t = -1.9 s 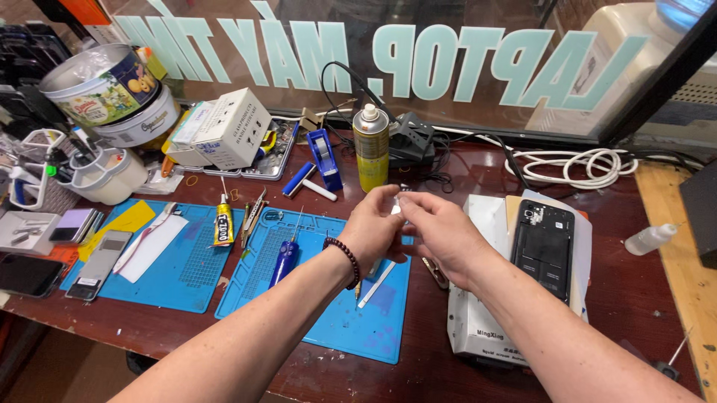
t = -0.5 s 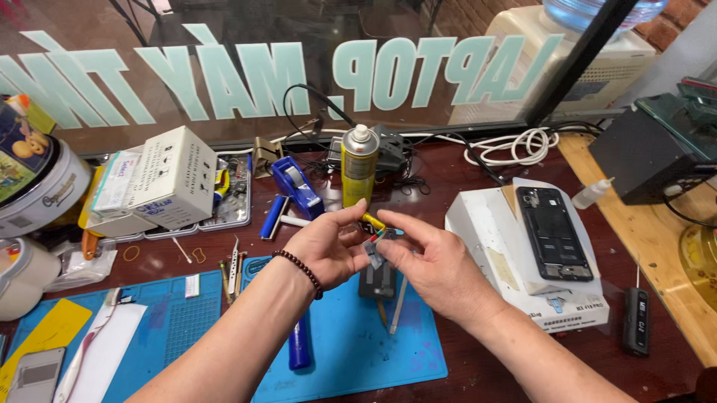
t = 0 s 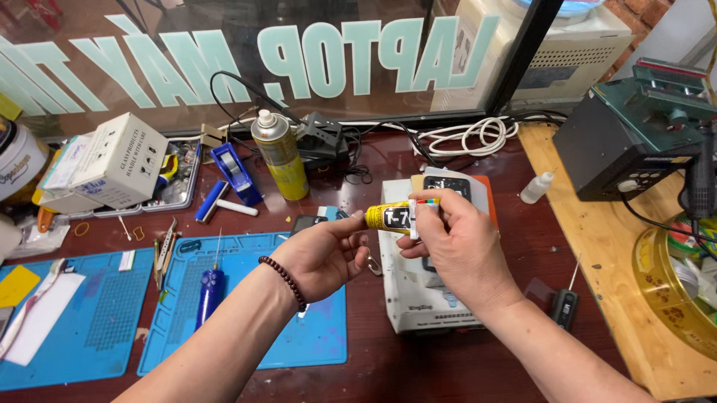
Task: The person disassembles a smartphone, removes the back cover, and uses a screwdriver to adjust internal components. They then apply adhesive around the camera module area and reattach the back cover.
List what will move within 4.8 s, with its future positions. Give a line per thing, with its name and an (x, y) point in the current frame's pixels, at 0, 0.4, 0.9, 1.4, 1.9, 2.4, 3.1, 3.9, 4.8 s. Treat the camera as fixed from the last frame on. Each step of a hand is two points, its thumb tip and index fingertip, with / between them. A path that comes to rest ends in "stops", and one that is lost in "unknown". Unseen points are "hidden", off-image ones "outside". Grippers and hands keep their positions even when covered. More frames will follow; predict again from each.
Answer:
yellow T-7000 glue tube: (397, 217) (442, 216) (448, 205) (441, 189) (468, 185) (469, 160) (458, 163) (464, 165) (476, 167)
small white glue cap: (361, 218) (410, 224) (408, 208) (364, 227) (318, 247) (269, 268) stops
left hand: (358, 208)/(372, 222) (391, 225)/(397, 229) (394, 206)/(399, 208) (294, 224)/(292, 225) (245, 251)/(234, 244) (413, 203)/(387, 186) (422, 209)/(399, 188) stops
right hand: (419, 208)/(406, 200) (460, 198)/(436, 203) (458, 195)/(440, 196) (446, 185)/(439, 183) (472, 178)/(467, 179) (465, 157)/(470, 156) (453, 162)/(460, 161) (461, 164)/(467, 161) (472, 167)/(478, 166)

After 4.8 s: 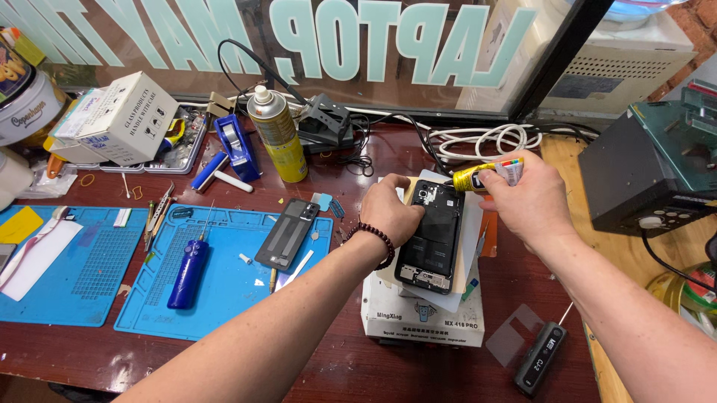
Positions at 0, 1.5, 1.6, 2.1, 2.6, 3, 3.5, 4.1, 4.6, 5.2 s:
yellow T-7000 glue tube: (487, 176) (495, 193) (496, 194) (501, 209) (507, 227) (501, 239) (495, 251) (492, 252) (484, 181) (461, 168)
left hand: (418, 210)/(404, 183) (417, 202)/(402, 177) (421, 201)/(406, 177) (431, 201)/(416, 176) (440, 203)/(428, 177) (436, 201)/(423, 177) (433, 197)/(418, 172) (430, 192)/(418, 172) (401, 204)/(409, 193) (394, 220)/(403, 199)
right hand: (482, 175)/(489, 174) (492, 189)/(506, 190) (493, 192)/(509, 192) (501, 205)/(514, 205) (508, 224)/(521, 226) (502, 238)/(517, 238) (493, 252)/(510, 243) (493, 254)/(502, 256) (478, 181)/(492, 171) (455, 167)/(468, 161)

